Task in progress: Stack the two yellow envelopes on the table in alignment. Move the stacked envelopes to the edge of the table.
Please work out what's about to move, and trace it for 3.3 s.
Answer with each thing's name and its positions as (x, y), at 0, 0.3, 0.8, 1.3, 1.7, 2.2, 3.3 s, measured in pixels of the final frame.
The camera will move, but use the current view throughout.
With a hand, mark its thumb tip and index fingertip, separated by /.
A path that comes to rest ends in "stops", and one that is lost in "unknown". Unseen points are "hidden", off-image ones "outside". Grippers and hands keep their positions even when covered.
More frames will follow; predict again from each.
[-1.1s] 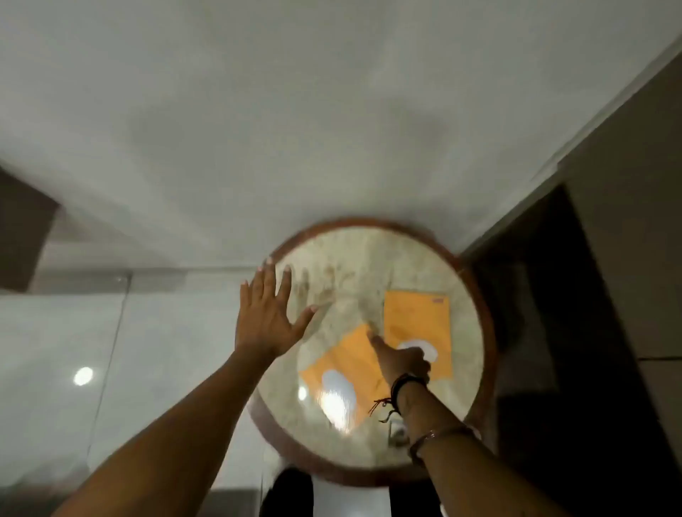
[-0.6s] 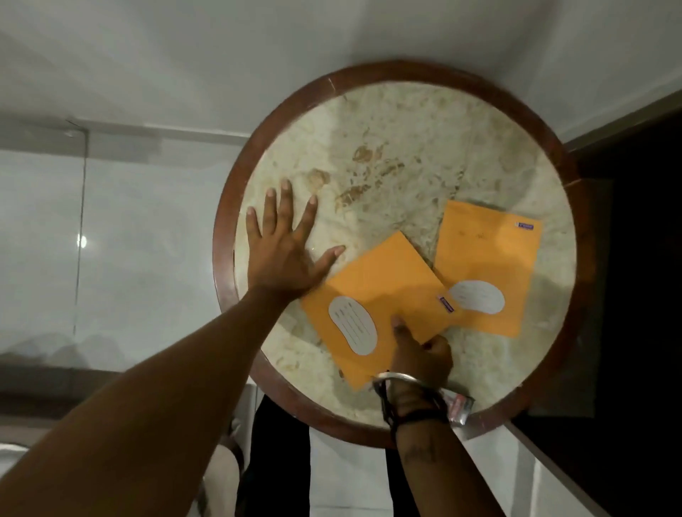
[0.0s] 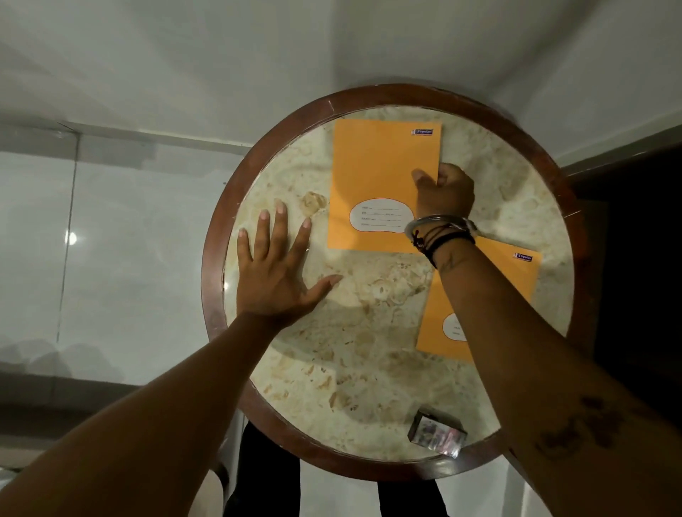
yellow envelope with white label: (384, 187) (381, 187) (381, 187) (392, 203) (402, 217) (416, 236) hidden
yellow envelope with white label: (478, 301) (478, 301) (500, 303) (392, 184) (377, 189) (417, 265) (513, 207)
left hand: (331, 273)/(300, 218) (331, 274)/(299, 219) (331, 273)/(298, 220) (331, 271)/(300, 216) (354, 163)/(315, 176) (392, 262)/(369, 242) (370, 287)/(323, 221)
right hand: (413, 172)/(416, 179) (463, 231)/(508, 230) (519, 292)/(535, 298) (421, 172)/(430, 171) (391, 168)/(422, 178) (425, 272)/(465, 249) (438, 457)/(460, 379)

